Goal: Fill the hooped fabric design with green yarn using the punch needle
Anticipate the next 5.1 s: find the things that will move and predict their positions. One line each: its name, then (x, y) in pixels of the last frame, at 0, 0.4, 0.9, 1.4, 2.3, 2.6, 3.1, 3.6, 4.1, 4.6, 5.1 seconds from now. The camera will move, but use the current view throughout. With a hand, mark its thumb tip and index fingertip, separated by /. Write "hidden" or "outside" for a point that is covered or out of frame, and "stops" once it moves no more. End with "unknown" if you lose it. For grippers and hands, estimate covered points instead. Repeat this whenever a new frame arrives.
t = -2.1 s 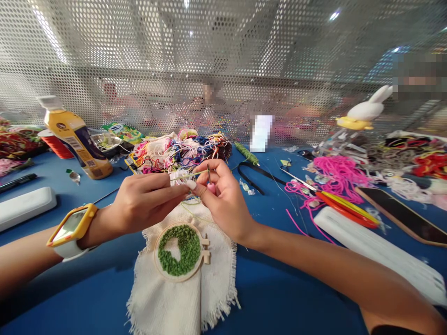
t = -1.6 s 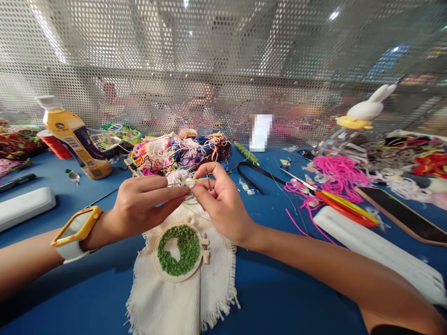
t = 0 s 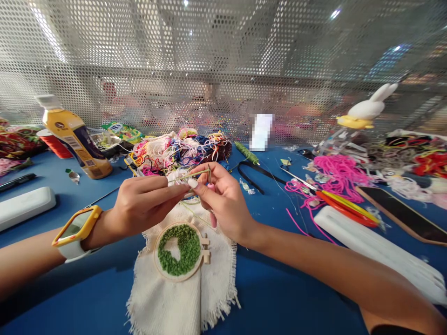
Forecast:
pink punch needle: (212, 195) (212, 192) (212, 191) (211, 192) (208, 213) (211, 199) (209, 199) (207, 198) (206, 199) (204, 201) (201, 201)
green yarn strand: (198, 175) (199, 176) (198, 177) (199, 178) (197, 189) (204, 179) (202, 186) (201, 190) (200, 189) (200, 183) (198, 184)
left hand: (181, 192)/(187, 189) (184, 196)/(189, 192) (182, 197)/(188, 193) (183, 200)/(188, 197) (185, 204)/(188, 203) (194, 189)/(195, 189) (201, 185)/(201, 184) (199, 190)/(202, 188) (200, 186)/(202, 187) (198, 182)/(199, 187) (199, 187)/(197, 193)
right hand: (189, 181)/(194, 176) (192, 182)/(202, 174) (188, 182)/(200, 174) (186, 182)/(197, 176) (192, 187)/(202, 196) (200, 177)/(208, 187) (206, 178)/(209, 188) (207, 181)/(200, 184) (205, 180)/(200, 185) (202, 184)/(200, 189) (200, 187)/(195, 191)

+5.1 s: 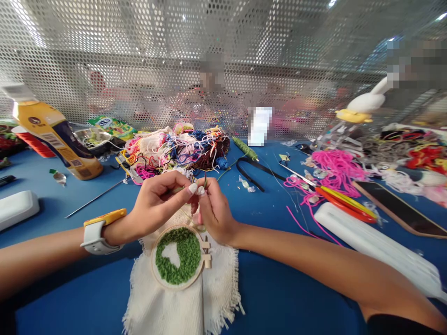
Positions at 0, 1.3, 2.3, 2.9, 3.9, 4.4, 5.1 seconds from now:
green yarn strand: (198, 186) (194, 193) (189, 197) (187, 200) (184, 201) (184, 201) (188, 198)
left hand: (199, 191)/(196, 197) (195, 188)/(193, 195) (198, 184)/(194, 185) (198, 183)/(206, 180) (195, 183)/(200, 186) (195, 184)/(197, 188) (192, 185)/(192, 187)
right hand: (200, 189)/(194, 193) (192, 198)/(190, 197) (192, 199)/(191, 197) (190, 199)/(190, 198) (190, 199)/(190, 200) (190, 198)/(188, 200) (197, 195)/(192, 204)

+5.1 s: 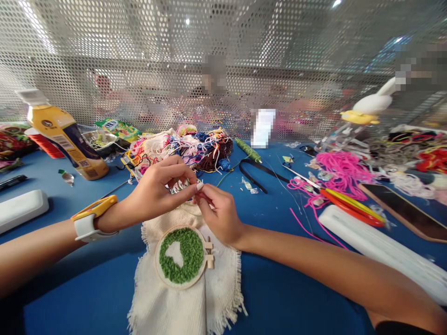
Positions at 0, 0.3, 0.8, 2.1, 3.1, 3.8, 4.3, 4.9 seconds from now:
pink punch needle: (203, 198) hidden hidden (208, 185) (225, 155) (236, 157) (241, 158) (219, 137)
green yarn strand: (191, 198) (190, 196) (187, 195) (184, 201) (190, 144) (193, 144) (190, 141) (206, 118)
left hand: (196, 185)/(195, 187) (194, 179)/(193, 180) (186, 182)/(184, 189) (143, 120)/(149, 131) (143, 96)/(143, 102) (144, 101)/(146, 108) (128, 85)/(134, 99) (190, 122)/(185, 124)
right hand: (200, 196)/(195, 204) (200, 190)/(192, 193) (196, 193)/(187, 195) (190, 187)/(192, 196) (207, 138)/(206, 146) (224, 149)/(215, 149) (226, 151)/(214, 147) (223, 123)/(223, 116)

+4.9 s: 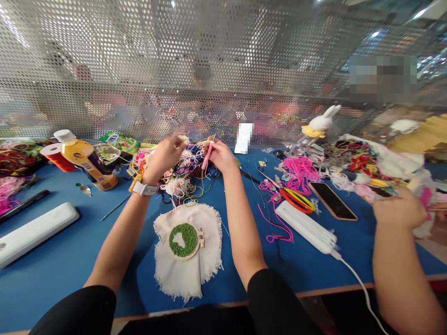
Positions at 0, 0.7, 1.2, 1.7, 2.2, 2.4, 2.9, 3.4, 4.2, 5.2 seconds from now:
pink punch needle: (207, 155) (210, 154) (210, 154) (210, 153) (211, 152) (210, 153) (210, 154) (209, 154) (195, 147) (197, 153)
green yarn strand: (198, 143) (189, 158) (189, 160) (188, 160) (199, 159) (200, 159) (198, 160) (198, 162) (189, 143) (189, 151)
left hand: (186, 149)/(183, 149) (179, 164)/(171, 169) (172, 168)/(166, 173) (168, 169)/(159, 172) (201, 161)/(200, 164) (203, 162)/(201, 162) (200, 162)/(198, 159) (200, 166)/(200, 161) (187, 144)/(188, 146) (188, 154)/(189, 153)
right hand: (210, 145)/(210, 140) (226, 139)/(223, 137) unknown

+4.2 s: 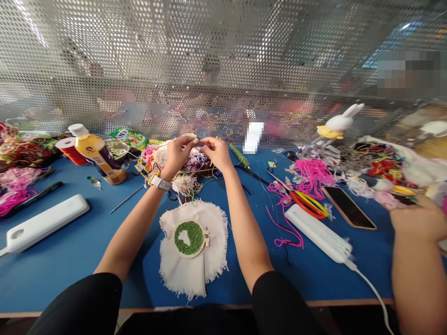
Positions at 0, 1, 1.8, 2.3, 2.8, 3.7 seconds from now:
pink punch needle: (203, 144) (205, 151) (209, 164) (217, 158) (221, 153) (220, 153)
green yarn strand: (197, 140) (197, 148) (199, 145) (205, 164) (197, 158) (191, 160)
left hand: (195, 141)/(196, 144) (196, 152)/(197, 151) (199, 146)/(196, 140) (206, 162)/(203, 166) unknown
right hand: (199, 149)/(198, 145) (199, 157)/(195, 155) (204, 144)/(202, 145) (226, 140)/(223, 140) (230, 147)/(239, 141) (230, 147)/(238, 140)

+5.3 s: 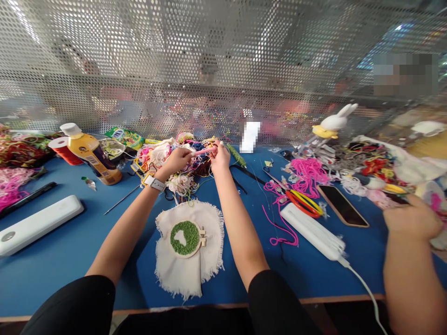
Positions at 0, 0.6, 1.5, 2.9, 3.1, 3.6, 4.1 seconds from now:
left hand: (196, 158)/(196, 154) (190, 154)/(190, 160) (191, 160)/(189, 165) (187, 157)/(188, 161) (185, 159)/(190, 159) (182, 161)/(190, 160) (193, 159)/(191, 159)

